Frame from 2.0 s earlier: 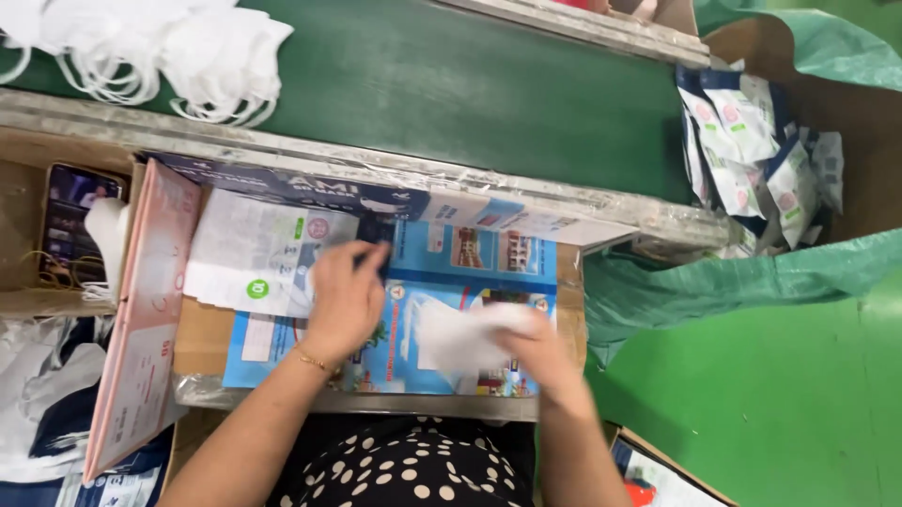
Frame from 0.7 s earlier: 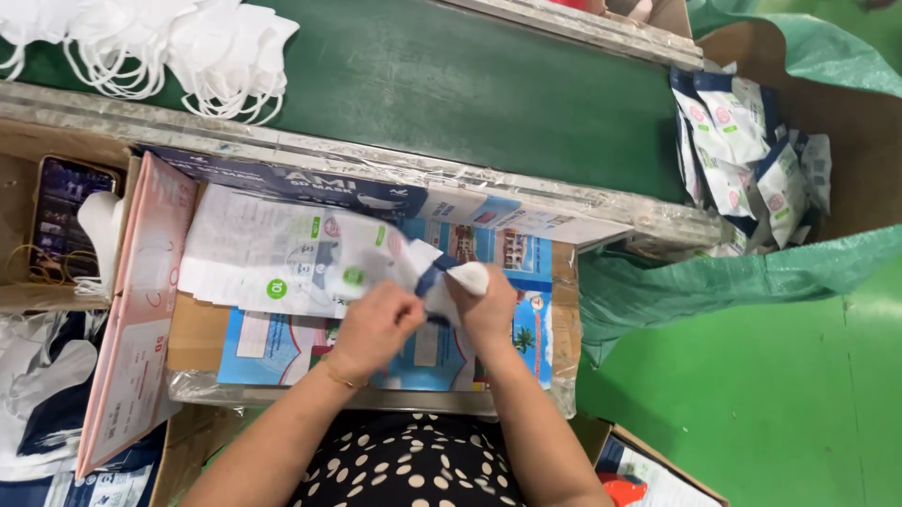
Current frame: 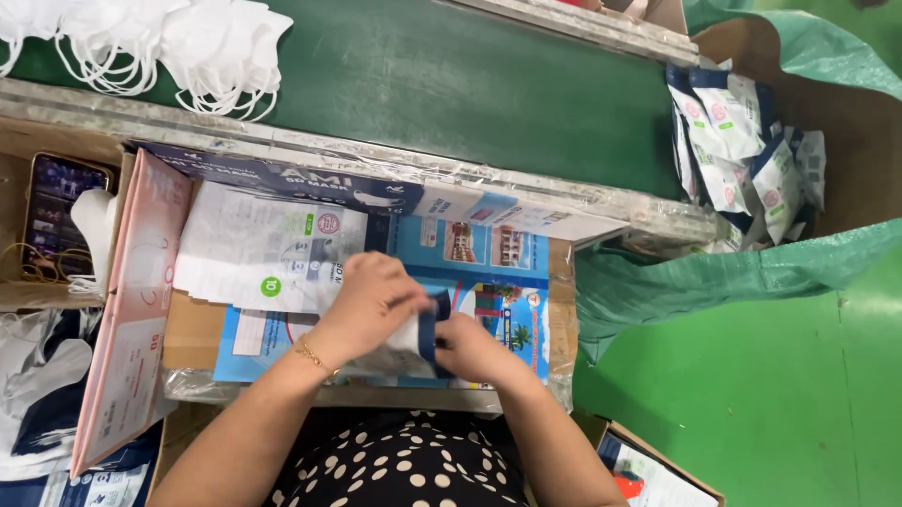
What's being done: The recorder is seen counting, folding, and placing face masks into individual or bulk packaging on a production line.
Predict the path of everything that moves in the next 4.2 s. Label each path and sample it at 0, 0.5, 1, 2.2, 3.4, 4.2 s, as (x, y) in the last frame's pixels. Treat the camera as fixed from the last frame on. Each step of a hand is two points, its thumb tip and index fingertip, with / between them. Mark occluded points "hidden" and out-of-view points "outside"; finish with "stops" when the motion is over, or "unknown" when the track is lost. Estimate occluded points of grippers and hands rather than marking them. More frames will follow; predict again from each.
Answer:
white and navy mask pouch: (399, 338) (405, 336) (777, 179) (800, 186) stops
stack of white face masks: (225, 49) (225, 49) (235, 54) (441, 302) (474, 321) (451, 288)
single white face mask: hidden hidden hidden (327, 101) (462, 250) hidden
left hand: (417, 297)/(416, 292) (420, 310)/(414, 307) (276, 97)/(236, 39) (427, 327)/(449, 275) (430, 250)/(431, 248) (423, 310)/(447, 251)
right hand: (432, 347)/(424, 341) (430, 315)/(426, 308) (610, 272)/(604, 253) (429, 324)/(452, 266) (492, 313)/(482, 287) (442, 314)/(450, 285)

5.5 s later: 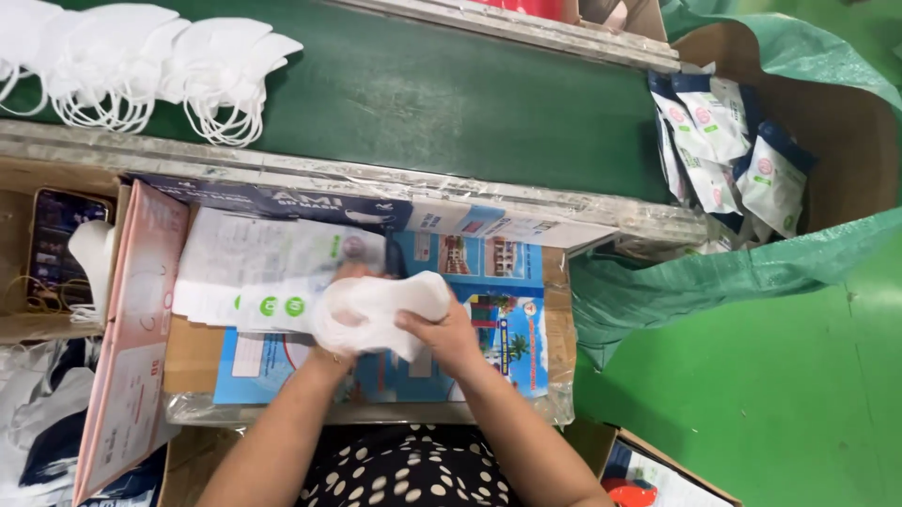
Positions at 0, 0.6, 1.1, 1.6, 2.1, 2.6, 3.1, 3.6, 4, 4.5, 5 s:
stack of white face masks: (383, 310) (440, 294) (439, 295) (429, 302) (428, 330) hidden hidden hidden hidden hidden hidden
white and navy mask pouch: (335, 275) (364, 288) (367, 285) (362, 305) (400, 338) (399, 321) (414, 344) (802, 168) stops
stack of white face masks: (228, 70) (228, 70) (228, 70) (228, 70) (228, 70) (228, 70) (228, 70) (257, 48) (456, 274) (438, 312) (444, 303)
left hand: (387, 283)/(374, 283) (412, 300)/(400, 298) (414, 315)/(407, 254) (410, 298)/(402, 243) (423, 290)/(416, 287) (393, 268)/(387, 270) (411, 290)/(409, 281) (266, 83)/(260, 65) (406, 286)/(416, 245) (409, 330)/(425, 272) (414, 331)/(431, 284)
right hand: (406, 322)/(409, 296) (433, 317)/(424, 303) (447, 310)/(443, 304) (420, 327)/(418, 317) (427, 345)/(418, 330) (430, 331)/(429, 311) (474, 312)/(473, 313) (568, 289)/(558, 277) (459, 308)/(461, 266) (433, 328)/(439, 287) (430, 343)/(451, 289)

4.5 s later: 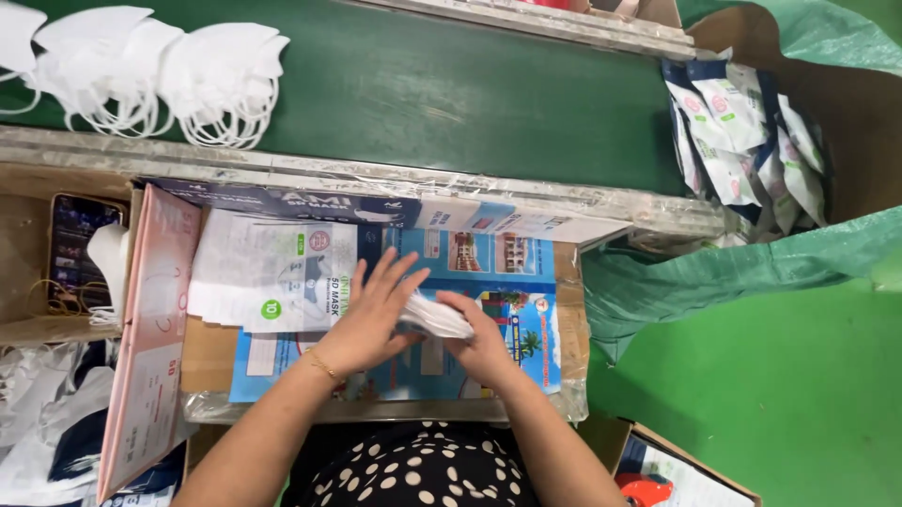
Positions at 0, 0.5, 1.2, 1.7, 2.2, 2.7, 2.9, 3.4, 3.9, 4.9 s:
stack of white face masks: (434, 315) (441, 306) (605, 379) (492, 290) (424, 313) (439, 312) hidden hidden hidden hidden
white and navy mask pouch: (303, 275) (303, 275) (306, 276) (314, 277) (362, 267) (366, 303) (396, 354) (396, 340) (398, 370) (769, 108)
stack of white face masks: (225, 77) (225, 77) (225, 77) (225, 77) (225, 77) (225, 77) (225, 77) (225, 77) (225, 77) (457, 259)
left hand: (411, 334)/(424, 276) (416, 336)/(431, 288) (370, 297)/(364, 269) (373, 278)/(361, 279) (409, 319)/(398, 312) (420, 308)/(409, 300) (425, 320)/(421, 315) (405, 299)/(401, 293) (427, 323)/(417, 317) (421, 291)/(419, 249)
right hand: (435, 332)/(440, 290) (433, 346)/(453, 292) (501, 324)/(495, 306) (485, 314)/(487, 299) (431, 313)/(437, 298) (436, 337)/(431, 324) (443, 367)/(438, 361) (430, 348)/(433, 319) (444, 333)/(442, 324) (469, 304)/(487, 252)

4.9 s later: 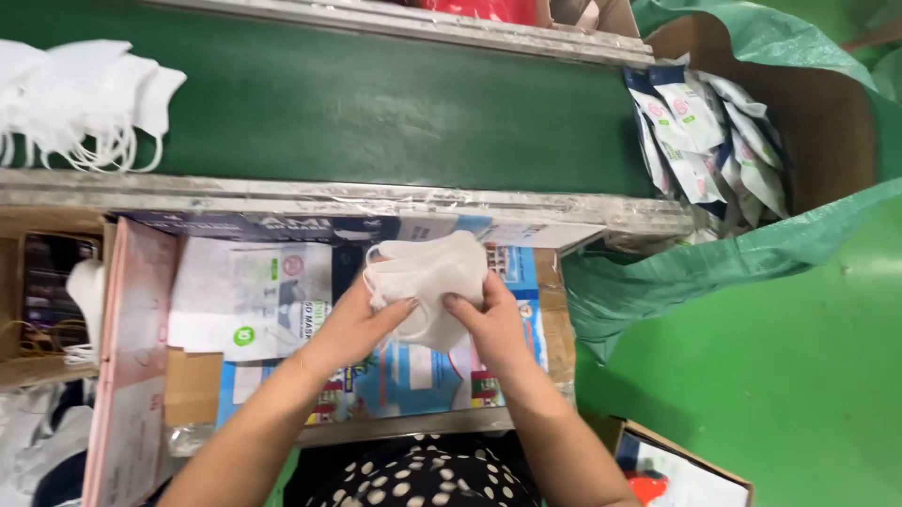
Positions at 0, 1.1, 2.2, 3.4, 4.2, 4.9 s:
stack of white face masks: (427, 282) (467, 375) (409, 328) hidden hidden hidden
white and navy mask pouch: (286, 300) (279, 303) (338, 285) (389, 378) (738, 106) (701, 97)
stack of white face masks: (120, 96) (120, 96) (120, 96) (120, 96) (206, 110) (422, 326)
left hand: (404, 306)/(399, 265) (339, 309)/(331, 280) (394, 333)/(383, 328) (405, 338)/(404, 331) (253, 136)/(203, 82) (403, 366)/(422, 301)
right hand: (453, 315)/(468, 263) (480, 340)/(471, 330) (422, 321)/(429, 301) (422, 347)/(416, 332) (575, 284)/(561, 266) (432, 351)/(442, 299)

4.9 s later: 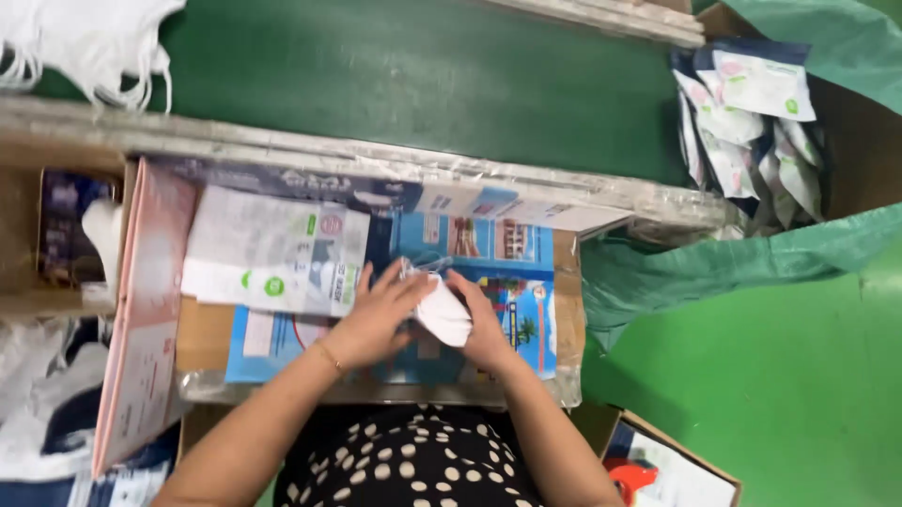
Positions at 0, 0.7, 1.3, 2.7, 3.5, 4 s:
stack of white face masks: (440, 307) (448, 310) (446, 332) (449, 302) hidden hidden
white and navy mask pouch: (313, 258) (313, 258) (302, 284) (371, 273) (400, 356) (500, 246)
left hand: (413, 348)/(436, 284) (418, 329)/(439, 276) (388, 314)/(397, 284) (417, 314)/(406, 316) (412, 321)/(410, 315) (373, 226)/(364, 190)
right hand: (442, 335)/(456, 284) (433, 337)/(454, 286) (463, 346)/(458, 330) (437, 304)/(440, 296) (427, 347)/(429, 330) (546, 279)/(541, 268)

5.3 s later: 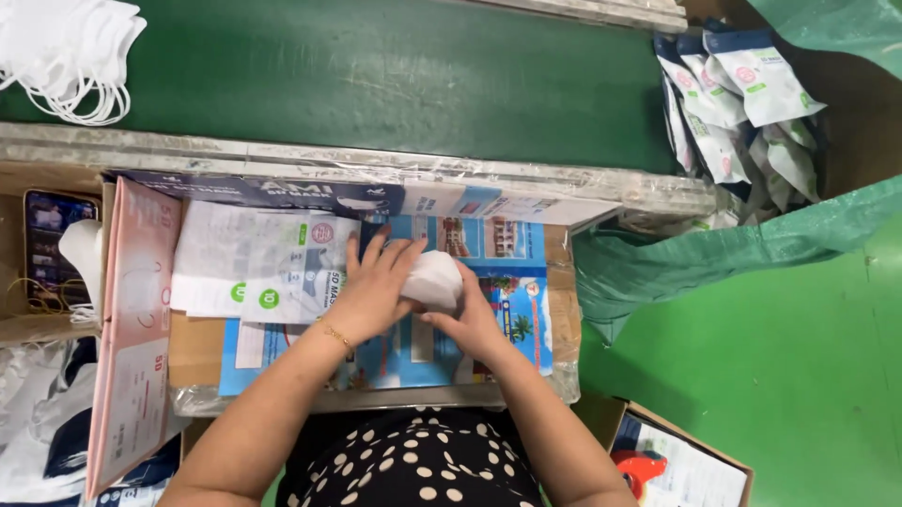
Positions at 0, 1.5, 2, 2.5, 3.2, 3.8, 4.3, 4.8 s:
white and navy mask pouch: (310, 268) (301, 267) (357, 249) (335, 283) (376, 328) (390, 357) (767, 130) (758, 71)
stack of white face masks: (77, 49) (77, 49) (77, 49) (77, 49) (77, 49) (77, 49) (172, 66) (416, 207)
left hand: (420, 312)/(432, 246) (370, 264)/(357, 264) (405, 294)/(396, 286) (412, 303)/(384, 234) (410, 293)/(404, 287) (408, 324)/(400, 318) (280, 138)/(222, 58) (379, 221)/(391, 195)
right hand: (431, 313)/(446, 269) (473, 300)/(475, 289) (432, 283)/(435, 269) (431, 305)/(430, 274) (428, 344)/(431, 343) (425, 330)/(423, 310) (651, 247)/(650, 235) (514, 269)/(507, 213)

